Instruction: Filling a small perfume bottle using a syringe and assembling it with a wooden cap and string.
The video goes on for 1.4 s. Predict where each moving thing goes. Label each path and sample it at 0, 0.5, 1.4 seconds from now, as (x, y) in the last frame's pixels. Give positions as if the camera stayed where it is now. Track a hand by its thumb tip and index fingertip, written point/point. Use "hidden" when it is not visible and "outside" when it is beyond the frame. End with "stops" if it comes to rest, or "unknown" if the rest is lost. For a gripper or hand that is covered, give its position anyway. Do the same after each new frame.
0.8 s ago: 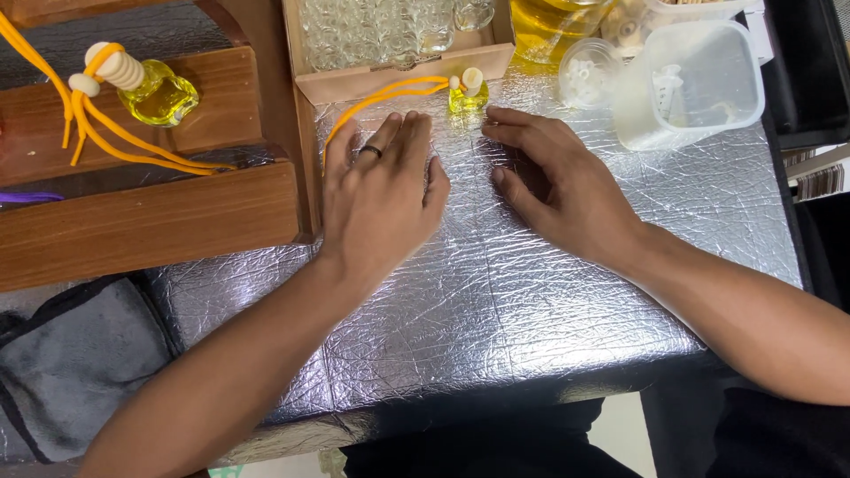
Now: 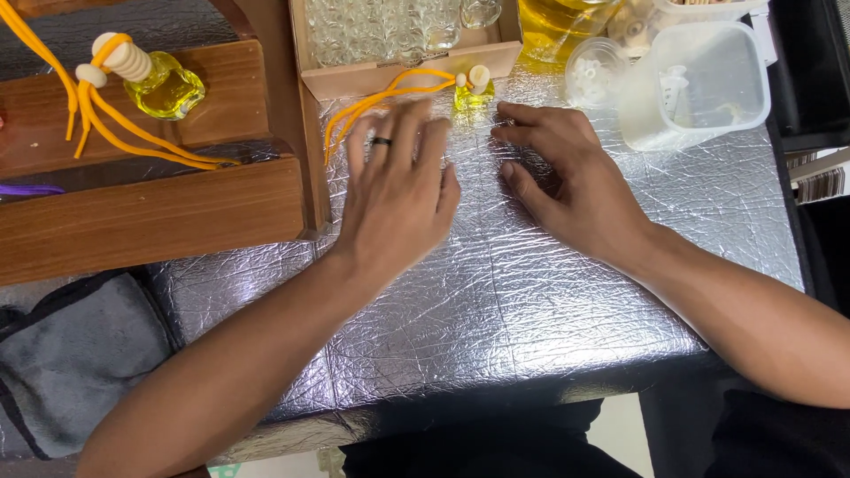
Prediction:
left hand: (454, 169)/(446, 131) (466, 189)/(465, 166) (464, 190)/(463, 161)

